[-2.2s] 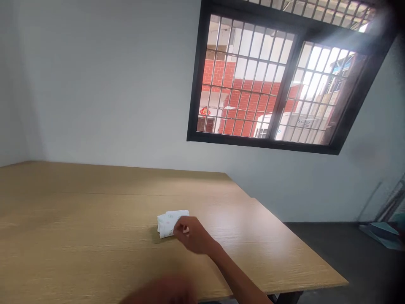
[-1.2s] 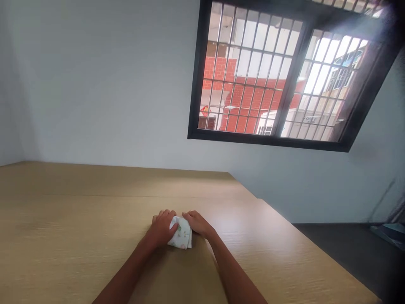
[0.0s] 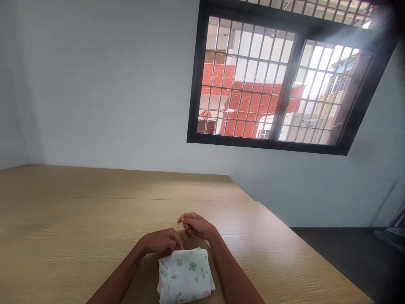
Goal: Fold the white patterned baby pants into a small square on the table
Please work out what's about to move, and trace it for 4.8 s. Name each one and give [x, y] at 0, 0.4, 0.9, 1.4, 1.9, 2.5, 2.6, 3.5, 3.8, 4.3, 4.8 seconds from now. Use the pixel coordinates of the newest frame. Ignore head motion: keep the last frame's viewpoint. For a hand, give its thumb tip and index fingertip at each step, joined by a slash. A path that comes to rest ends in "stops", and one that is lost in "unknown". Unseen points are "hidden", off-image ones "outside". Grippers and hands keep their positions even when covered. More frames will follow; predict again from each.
white patterned baby pants: [185, 275] [184, 269] [169, 253] [174, 246] [171, 229] [176, 231] [176, 230] [173, 241] [171, 233] [172, 229] [182, 225]
left hand: [175, 252]/[182, 258] [180, 249]/[180, 249] [169, 204]/[169, 210] [172, 212]/[167, 208] [148, 199]/[149, 190] [161, 213]/[161, 197] [162, 213]/[161, 199] [161, 242]/[174, 223] [160, 216]/[165, 208] [156, 221]/[161, 214] [158, 222]/[162, 215]
right hand: [181, 221]/[180, 223] [180, 224]/[178, 224] [180, 242]/[172, 230] [179, 218]/[176, 216] [193, 202]/[193, 193] [190, 214]/[193, 199] [192, 216]/[197, 198] [198, 213]/[203, 202] [189, 214]/[190, 214] [176, 250]/[176, 243] [226, 267]/[223, 286]

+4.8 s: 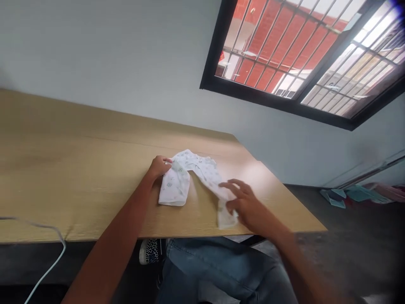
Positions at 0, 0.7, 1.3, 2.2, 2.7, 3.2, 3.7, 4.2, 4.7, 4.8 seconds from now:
white patterned baby pants: [195, 173] [185, 178] [192, 177] [187, 187] [188, 189] [183, 195] [173, 189] [171, 180] [186, 188] [185, 189]
left hand: [169, 168]/[171, 163] [168, 175]/[168, 169] [168, 170]/[167, 165] [161, 183]/[164, 182] [171, 185]/[172, 181] [202, 235]/[212, 210] [154, 216]/[170, 209] [137, 201]/[150, 192] [159, 197]/[176, 183] [180, 187]/[184, 174]
right hand: [234, 206]/[229, 217] [197, 175]/[193, 172] [207, 167]/[206, 172] [197, 181]/[200, 173] [202, 179]/[206, 175] [201, 180]/[205, 175] [201, 179]/[201, 175] [198, 184]/[198, 175] [200, 187]/[199, 180] [195, 175]/[193, 168]

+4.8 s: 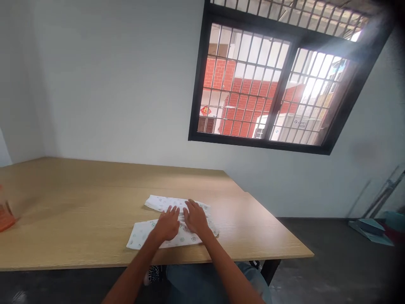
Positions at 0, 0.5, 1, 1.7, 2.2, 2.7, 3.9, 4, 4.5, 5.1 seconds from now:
white patterned baby pants: [178, 221] [178, 221] [178, 221] [184, 215] [187, 220] [171, 224] [175, 222] [175, 222] [175, 222] [179, 222]
left hand: [174, 224]/[178, 212] [160, 217]/[158, 209] [140, 260]/[152, 235] [155, 195]/[153, 195] [153, 211]/[156, 205] unknown
right hand: [186, 210]/[185, 205] [192, 216]/[196, 209] [199, 249]/[198, 229] [217, 213]/[215, 217] [215, 219]/[215, 214] [200, 211]/[197, 209] [179, 217]/[177, 211] [181, 220]/[182, 213] [202, 217]/[206, 212] [210, 219]/[213, 213]

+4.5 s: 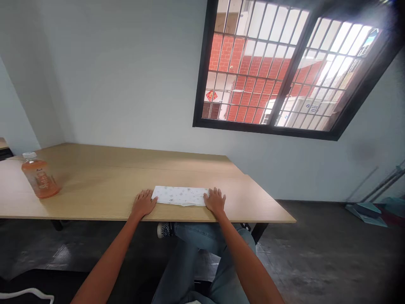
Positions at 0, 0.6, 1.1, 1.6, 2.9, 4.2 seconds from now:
white patterned baby pants: [180, 196] [185, 196] [193, 197] [181, 193] [181, 197] [180, 198]
left hand: [156, 197]/[152, 191] [180, 204]/[182, 194] [192, 189]/[196, 189] [176, 188]/[174, 186] [187, 209]/[182, 196] [179, 200]/[181, 195]
right hand: [206, 194]/[209, 190] [212, 195]/[215, 191] [209, 181]/[213, 175] [175, 204]/[177, 195] [180, 195]/[181, 192] [188, 192]/[187, 187]

